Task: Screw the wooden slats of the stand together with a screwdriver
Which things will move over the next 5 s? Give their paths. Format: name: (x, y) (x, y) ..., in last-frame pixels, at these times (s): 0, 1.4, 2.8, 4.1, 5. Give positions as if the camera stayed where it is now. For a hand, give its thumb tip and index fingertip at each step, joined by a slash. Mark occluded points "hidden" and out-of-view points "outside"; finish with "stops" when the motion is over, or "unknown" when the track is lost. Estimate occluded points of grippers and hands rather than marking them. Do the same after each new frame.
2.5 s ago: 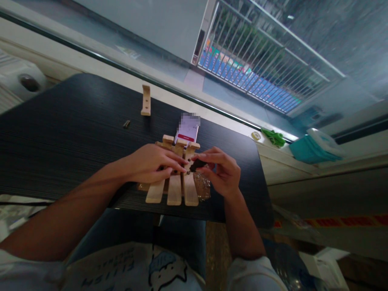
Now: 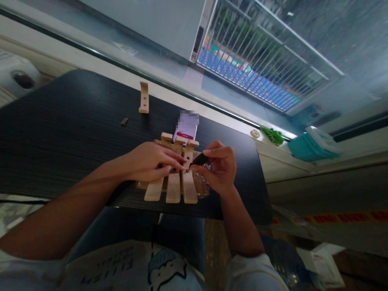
right hand: (191, 169)/(204, 157) (196, 166)/(195, 153) (193, 170)/(193, 155) (191, 167)/(202, 152) (196, 168)/(192, 156)

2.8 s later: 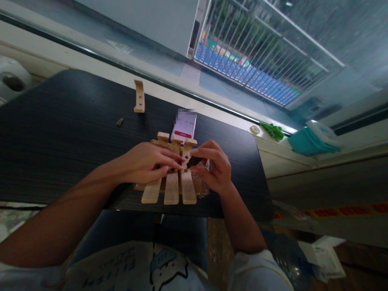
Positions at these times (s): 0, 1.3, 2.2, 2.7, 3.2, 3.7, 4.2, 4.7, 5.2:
right hand: (191, 170)/(190, 155) (189, 167)/(200, 151) (194, 168)/(189, 155) (189, 171)/(192, 155) (187, 171)/(194, 156) (187, 166)/(198, 154) (200, 164)/(194, 152) (196, 165)/(193, 151) (191, 168)/(193, 156)

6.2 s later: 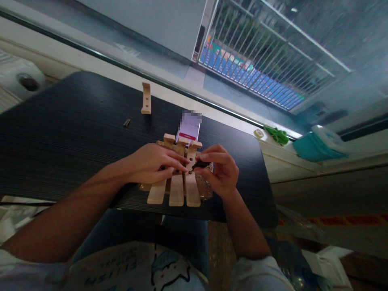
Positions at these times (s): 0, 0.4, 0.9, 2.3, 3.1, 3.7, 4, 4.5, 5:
right hand: (194, 171)/(201, 157) (203, 171)/(202, 156) (199, 172)/(203, 156) (201, 172)/(199, 159) (197, 170)/(203, 155) (196, 170)/(202, 159) (208, 170)/(203, 158) (203, 170)/(204, 156) (200, 168)/(208, 156)

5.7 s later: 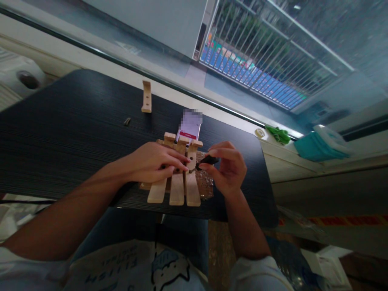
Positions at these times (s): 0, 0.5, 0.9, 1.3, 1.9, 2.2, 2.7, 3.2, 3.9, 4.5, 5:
right hand: (198, 165)/(208, 155) (205, 169)/(202, 150) (201, 169)/(202, 154) (199, 168)/(204, 154) (200, 168)/(202, 154) (207, 167)/(201, 153) (201, 166)/(198, 155) (199, 167)/(204, 154) (207, 170)/(203, 155) (201, 167)/(203, 154) (198, 169)/(202, 154)

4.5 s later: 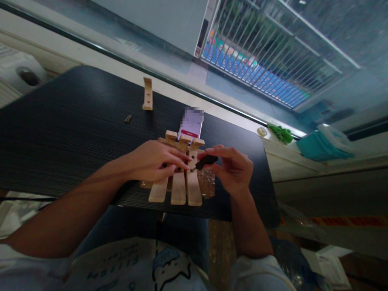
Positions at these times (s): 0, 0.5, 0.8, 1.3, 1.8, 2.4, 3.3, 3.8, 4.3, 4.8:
right hand: (203, 167)/(206, 153) (200, 168)/(204, 153) (200, 172)/(202, 154) (200, 169)/(196, 154) (198, 167)/(201, 152) (201, 166)/(200, 153) (200, 165)/(201, 149) (202, 164)/(205, 149) (207, 171)/(206, 159) (202, 166)/(207, 154)

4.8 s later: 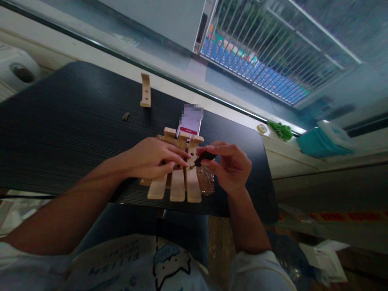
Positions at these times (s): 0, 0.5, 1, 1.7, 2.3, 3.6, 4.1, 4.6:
black-handled screwdriver: (205, 158) (207, 156) (205, 158) (207, 155) (225, 147) (231, 141) stops
left hand: (173, 163)/(187, 167) (174, 163)/(187, 168) (173, 164)/(187, 168) (173, 163)/(188, 168) (173, 163)/(187, 169) (172, 156)/(170, 166) (151, 124)/(147, 136) (120, 88)/(119, 99)
right hand: (201, 163)/(206, 151) (203, 160)/(208, 147) (203, 166)/(201, 146) (200, 161)/(209, 145) (230, 150)/(237, 132) (236, 139)/(240, 130) (236, 137)/(241, 129) (239, 136)/(242, 128)

